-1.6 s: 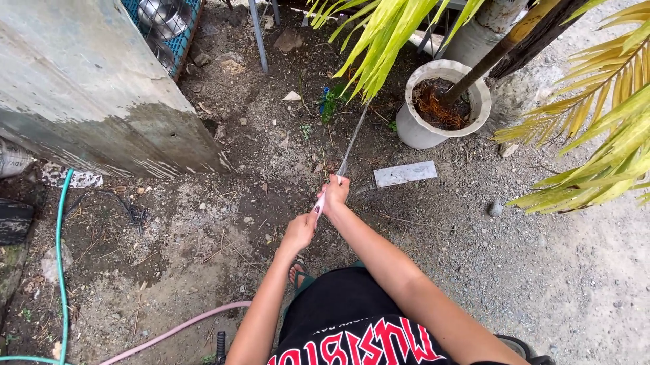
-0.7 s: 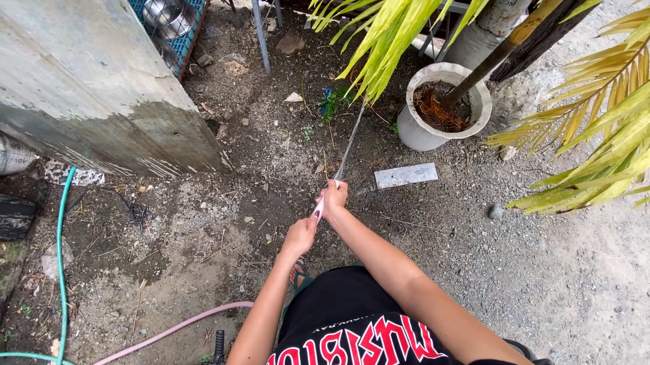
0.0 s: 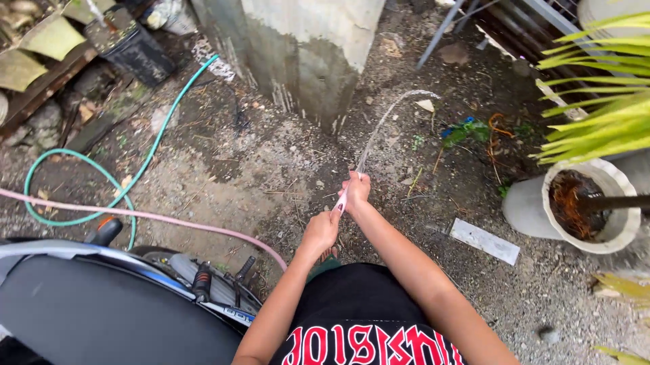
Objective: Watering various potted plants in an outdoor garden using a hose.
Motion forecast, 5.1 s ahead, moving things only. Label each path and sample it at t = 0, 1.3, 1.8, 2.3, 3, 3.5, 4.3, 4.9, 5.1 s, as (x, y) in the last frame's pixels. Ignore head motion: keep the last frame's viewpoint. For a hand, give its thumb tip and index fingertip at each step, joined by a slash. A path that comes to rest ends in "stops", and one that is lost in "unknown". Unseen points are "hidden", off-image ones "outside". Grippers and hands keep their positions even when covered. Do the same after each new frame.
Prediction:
pink garden hose: (341, 202) (247, 20) (265, 15) (212, 25) (177, 50) (199, 56) (192, 54) (186, 42) (184, 37)
left hand: (338, 209)/(339, 223) (211, 65)/(213, 77) outside/(179, 4) (137, 26)/(119, 9) (64, 79)/(68, 84) (49, 19)/(86, 24) (111, 14)/(129, 21) (120, 26)/(121, 24) (116, 27)/(116, 23)
right hand: (352, 172)/(354, 175) outside outside outside (124, 2)/outside (145, 6)/(144, 1) outside outside outside

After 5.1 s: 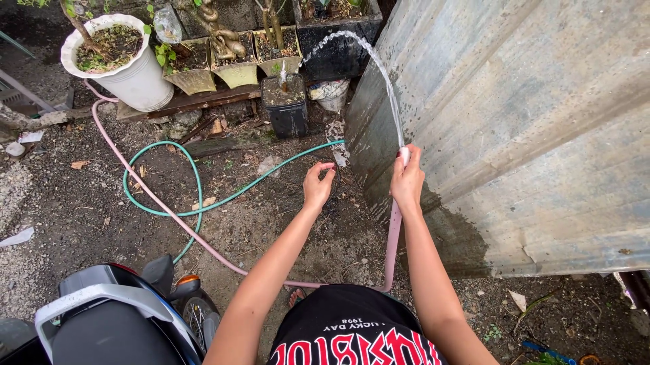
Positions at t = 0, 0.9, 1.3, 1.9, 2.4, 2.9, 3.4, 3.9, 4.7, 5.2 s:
pink garden hose: (394, 229) (389, 221) (381, 194) (367, 174) (361, 172) (312, 149) (261, 140) (277, 145) (300, 147) (289, 148)
left hand: (333, 171)/(332, 165) (375, 213)/(373, 195) (377, 216)/(385, 200) (363, 201)/(371, 209) (358, 202)/(367, 212) (312, 179)/(323, 191) (268, 172)/(279, 186) (282, 177)/(293, 188) (305, 182)/(317, 189) unknown
right hand: (401, 160)/(402, 151) (405, 147)/(405, 138) (390, 127)/(391, 115) (378, 86)/(376, 77) (362, 80)/(361, 73) (308, 56)/(308, 49) (254, 56)/(255, 51) (270, 58)/(271, 54) (294, 63)/(293, 59) (285, 63)/(285, 62)

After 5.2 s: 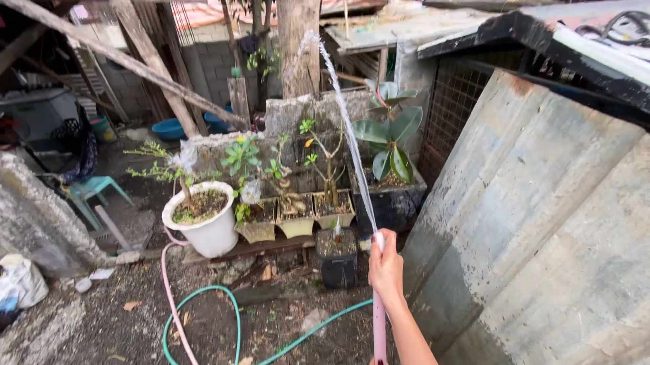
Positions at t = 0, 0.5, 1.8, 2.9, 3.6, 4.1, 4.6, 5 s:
pink garden hose: (379, 324) (375, 322) (302, 206) (337, 230) (339, 228) (324, 221) (315, 215) (307, 213)
right hand: (376, 242)/(375, 240) (373, 239)/(371, 236) (301, 158)/(303, 159) (335, 194)/(341, 196) (329, 190)/(331, 194) (310, 186)/(311, 189) (303, 180)/(305, 183) (297, 184)/(301, 186)

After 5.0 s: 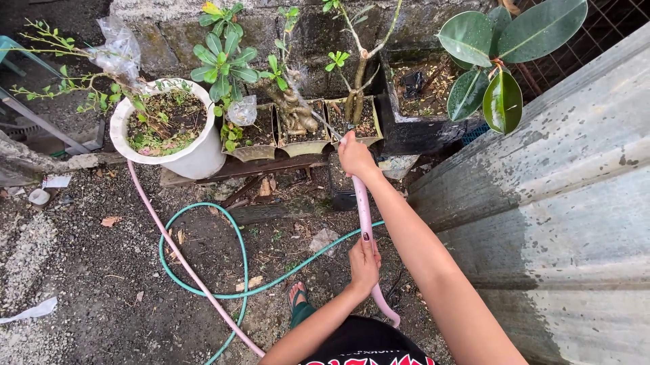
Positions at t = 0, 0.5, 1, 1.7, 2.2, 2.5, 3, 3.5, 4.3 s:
pink garden hose: (363, 206) (350, 211) (352, 214) (347, 226) (346, 229) (347, 229) (351, 233) (348, 226) (342, 257)
left hand: (364, 236)/(378, 254) (351, 240)/(365, 257) (359, 242)/(374, 258) (357, 244)/(374, 258) (355, 246)/(371, 259) (358, 247)/(373, 259) (362, 249)/(377, 261) (355, 238)/(364, 244) (195, 156)/(193, 142)
right hand: (341, 146)/(345, 145) (326, 149)/(330, 142) (316, 157)/(319, 149) (297, 165)/(296, 155) (292, 168)/(291, 160) (292, 171)/(290, 163) (293, 175)/(288, 165) (291, 163)/(289, 156) (299, 178)/(298, 170)

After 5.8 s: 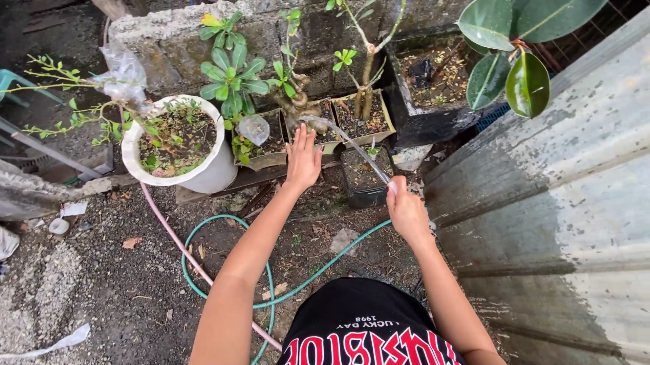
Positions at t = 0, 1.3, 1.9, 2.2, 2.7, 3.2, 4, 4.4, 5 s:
pink garden hose: (198, 267) (201, 259) (213, 269) (213, 269) (215, 262) (400, 241) (399, 240) (404, 242) (389, 242)
left hand: (319, 149)/(314, 131) (303, 151)/(315, 151) (313, 179)/(317, 173) (264, 206)/(268, 209) (341, 191)/(341, 185) (372, 195)/(386, 201) (370, 190)/(397, 200) (376, 195)/(401, 209) (352, 195)/(380, 205)
right hand: (390, 193)/(392, 187) (438, 194)/(443, 189) (425, 204)/(429, 204) (419, 215)/(424, 214) (389, 206)/(392, 201) (375, 165)/(377, 160) (376, 171)/(378, 168) (380, 176)/(382, 173) (351, 179)/(352, 174)

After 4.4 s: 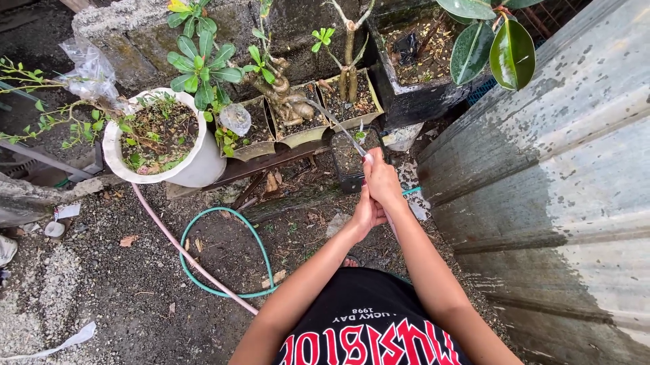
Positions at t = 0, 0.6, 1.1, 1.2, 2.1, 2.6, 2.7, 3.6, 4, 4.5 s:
pink garden hose: (392, 227) (377, 229) (355, 234) (349, 235) (325, 249) (343, 253) (351, 257) (418, 266) (457, 264) (478, 265)
left hand: (363, 180)/(390, 193) (338, 183)/(368, 191) (313, 193)/(343, 199) (306, 194)/(338, 200) (281, 214)/(314, 218) (296, 214)/(327, 218) (304, 215)/(334, 221) (393, 205)/(420, 226) (434, 198)/(455, 223) (456, 200)/(474, 221)
right hand: (364, 161)/(366, 158) (334, 167)/(335, 161) (299, 181)/(301, 175) (292, 184)/(294, 178) (263, 206)/(263, 199) (282, 203)/(282, 196) (292, 204)/(291, 197) (402, 191)/(405, 187) (451, 183)/(452, 180) (482, 182)/(482, 178)

